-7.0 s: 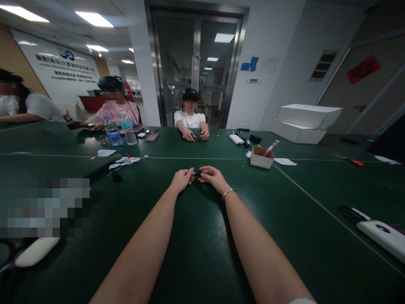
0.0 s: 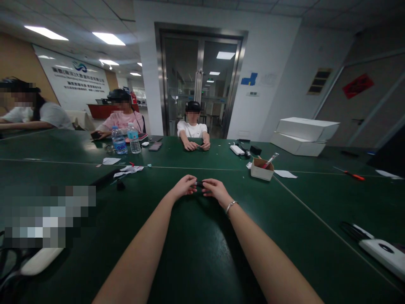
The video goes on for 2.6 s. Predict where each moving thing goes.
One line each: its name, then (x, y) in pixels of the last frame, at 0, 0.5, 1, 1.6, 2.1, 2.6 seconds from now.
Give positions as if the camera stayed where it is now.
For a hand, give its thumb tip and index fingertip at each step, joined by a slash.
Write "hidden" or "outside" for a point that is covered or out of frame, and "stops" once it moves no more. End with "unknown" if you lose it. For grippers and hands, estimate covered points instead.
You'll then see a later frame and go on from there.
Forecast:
small silver USB plug: (195, 184) (195, 186) (194, 185) (184, 186) (190, 186) (196, 186)
left hand: (198, 178)/(196, 181) (198, 185)/(196, 185) (198, 187)/(196, 182) (177, 150)/(178, 147) (185, 186)/(187, 178) (200, 190)/(198, 180)

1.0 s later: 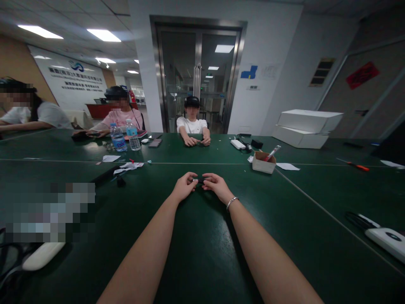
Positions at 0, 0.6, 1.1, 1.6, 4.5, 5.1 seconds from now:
small silver USB plug: (195, 179) (185, 180) (191, 180) (197, 180) stops
left hand: (199, 181)/(197, 176) (177, 143)/(177, 141) (186, 181)/(187, 172) (201, 184)/(199, 174) unknown

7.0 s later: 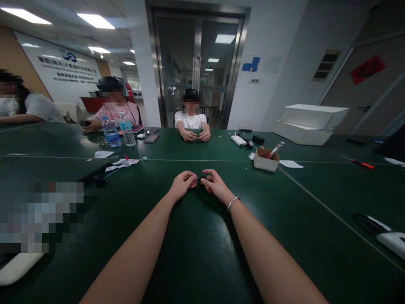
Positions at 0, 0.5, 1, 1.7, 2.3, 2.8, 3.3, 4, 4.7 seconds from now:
left hand: (197, 176)/(196, 177) (196, 175)/(196, 178) (196, 174)/(194, 180) (196, 173)/(196, 177) (194, 174)/(193, 171) (192, 167)/(191, 172) (192, 171)/(192, 172) stops

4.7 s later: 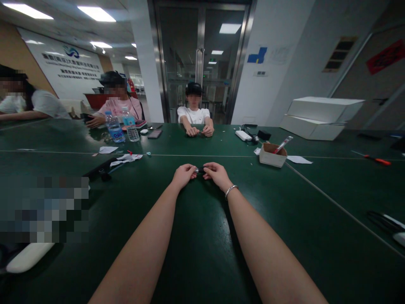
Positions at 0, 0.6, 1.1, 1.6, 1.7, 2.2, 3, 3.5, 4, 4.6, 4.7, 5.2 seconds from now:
right hand: (203, 169)/(204, 166) (202, 168)/(204, 166) (203, 169)/(204, 166) (203, 169)/(204, 167) (203, 169)/(203, 166) (204, 167)/(205, 166) (206, 171)/(206, 166) (206, 167)/(206, 169) (206, 168)/(205, 164) (206, 169)/(207, 163) (206, 171)/(208, 161) (206, 171)/(209, 159)

